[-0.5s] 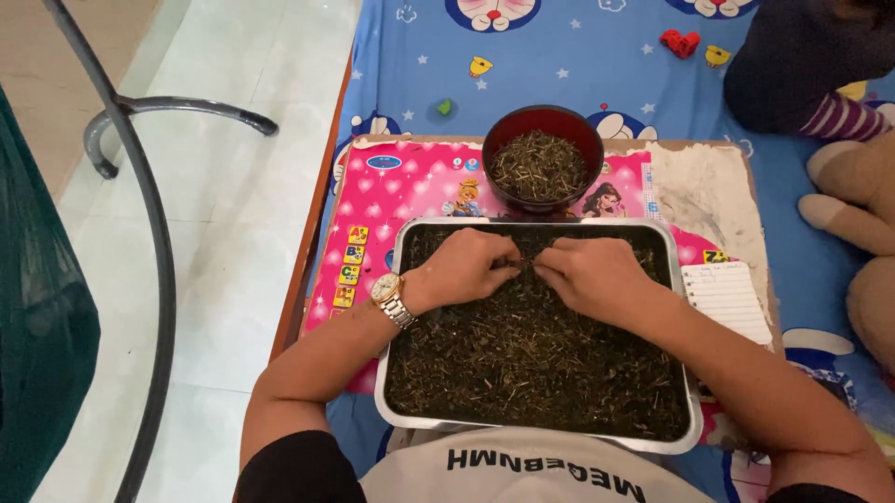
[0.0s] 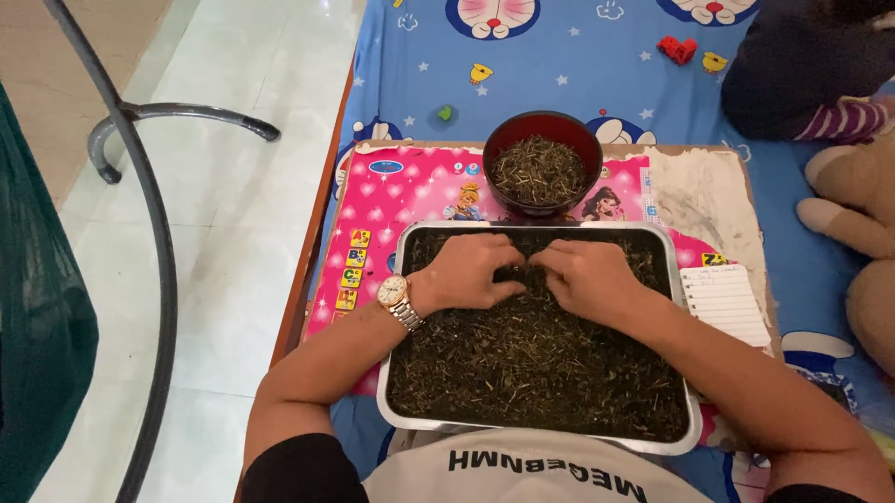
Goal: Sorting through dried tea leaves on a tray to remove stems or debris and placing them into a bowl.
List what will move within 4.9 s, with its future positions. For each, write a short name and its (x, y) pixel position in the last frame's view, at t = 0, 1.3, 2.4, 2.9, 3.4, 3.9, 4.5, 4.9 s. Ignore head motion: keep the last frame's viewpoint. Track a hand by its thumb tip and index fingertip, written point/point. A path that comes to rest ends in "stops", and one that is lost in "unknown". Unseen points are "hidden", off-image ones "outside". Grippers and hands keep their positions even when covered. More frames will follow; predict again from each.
left hand: (519, 288)/(516, 267) (519, 192)/(517, 191) (514, 287)/(512, 278) (514, 268)/(512, 264) (510, 229)/(513, 226) (500, 221)/(505, 217) (499, 289)/(504, 283) (507, 279)/(506, 279)
right hand: (544, 266)/(536, 267) (531, 277)/(527, 279) (533, 290)/(537, 277) (529, 273)/(535, 272) (523, 291)/(532, 283) (541, 263)/(533, 263) (546, 244)/(532, 239) (562, 276)/(556, 268)

